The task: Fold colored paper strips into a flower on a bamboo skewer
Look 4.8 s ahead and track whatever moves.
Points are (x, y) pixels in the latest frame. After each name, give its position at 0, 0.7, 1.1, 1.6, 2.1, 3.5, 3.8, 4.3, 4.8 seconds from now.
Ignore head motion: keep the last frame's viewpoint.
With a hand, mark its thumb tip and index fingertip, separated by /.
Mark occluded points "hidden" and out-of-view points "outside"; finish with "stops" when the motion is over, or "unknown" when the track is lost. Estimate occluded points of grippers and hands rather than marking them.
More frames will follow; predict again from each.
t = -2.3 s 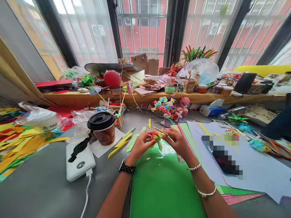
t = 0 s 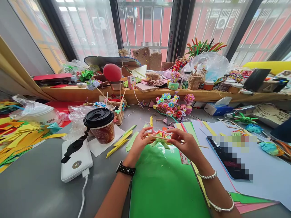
multicolored folded paper flower: (160, 139) (161, 152) (161, 154) (163, 154) (164, 148) (160, 144) stops
bamboo skewer: (181, 142) (174, 148) (174, 151) (174, 149) (179, 146) (180, 144) (180, 146) (180, 149) (181, 146)
left hand: (156, 135)/(154, 128) (159, 139)/(163, 135) (160, 142)/(163, 139) (160, 141)/(163, 139) (151, 130)/(156, 131) (158, 143)/(160, 143) (158, 143)/(160, 142) (159, 143)/(163, 144) (161, 142)/(163, 142)
right hand: (167, 140)/(165, 133) (166, 149)/(167, 147) (167, 149)/(161, 149) (166, 149)/(162, 148) (166, 146)/(166, 146) (163, 144)/(160, 145) stops

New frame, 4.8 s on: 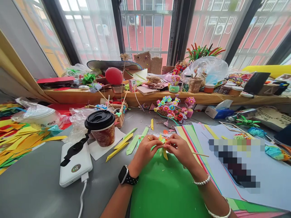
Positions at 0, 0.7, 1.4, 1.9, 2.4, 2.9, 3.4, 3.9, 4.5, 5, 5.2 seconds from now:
multicolored folded paper flower: (163, 148) (163, 147) (161, 145) (160, 145) (160, 144) (155, 139) (158, 133) (161, 139) (162, 150) stops
bamboo skewer: (183, 150) (184, 151) (178, 146) (176, 146) (176, 146) (168, 142) (181, 145) (183, 148) (180, 147) stops
left hand: (162, 146)/(164, 145) (163, 146)/(165, 146) (157, 137)/(160, 137) (157, 142)/(157, 138) (158, 140)/(158, 133) (154, 137)/(153, 128) (148, 131)/(151, 130) (165, 146)/(166, 139) (161, 146)/(164, 143) (163, 147)/(161, 146) (162, 146)/(161, 145)
right hand: (164, 145)/(164, 148) (163, 145)/(164, 148) (165, 143)/(164, 145) (164, 145)/(163, 147) (167, 142)/(164, 141) (168, 143)/(166, 140) (170, 138)/(170, 142) (168, 139)/(169, 145) (164, 146)/(162, 142) (163, 146)/(164, 145) (163, 147)/(165, 143)

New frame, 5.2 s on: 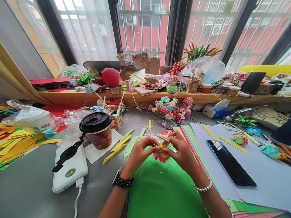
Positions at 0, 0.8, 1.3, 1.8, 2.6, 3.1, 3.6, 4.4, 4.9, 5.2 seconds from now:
multicolored folded paper flower: (161, 153) (162, 158) (163, 159) (162, 153) (161, 152) (160, 158) stops
left hand: (160, 148)/(159, 146) (159, 156)/(162, 147) (164, 156)/(162, 148) (163, 150)/(161, 144) (160, 148)/(160, 146) (162, 152)/(161, 150) (160, 152)/(160, 148) stops
right hand: (161, 148)/(162, 145) (162, 152)/(167, 149) (162, 151)/(167, 150) (164, 147)/(164, 147) (163, 146)/(163, 148) stops

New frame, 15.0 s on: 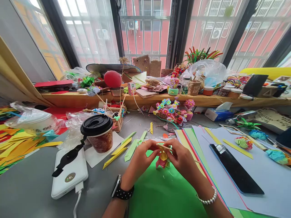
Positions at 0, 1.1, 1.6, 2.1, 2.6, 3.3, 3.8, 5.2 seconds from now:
multicolored folded paper flower: (163, 159) (161, 153) (161, 153) (163, 150) (163, 151) (160, 150) (161, 152) (159, 146)
left hand: (159, 151)/(161, 149) (158, 150)/(160, 148) (159, 150)/(160, 151) (168, 157)/(164, 141) (168, 158)/(166, 144) (165, 153)/(166, 144) (161, 151)/(163, 149) (161, 150)/(158, 138)
right hand: (168, 150)/(164, 149) (165, 151)/(163, 153) (164, 152)/(161, 151) (171, 146)/(169, 143) (169, 147)/(165, 144) (169, 148)/(165, 148) (169, 149)/(162, 149) (169, 146)/(166, 145)

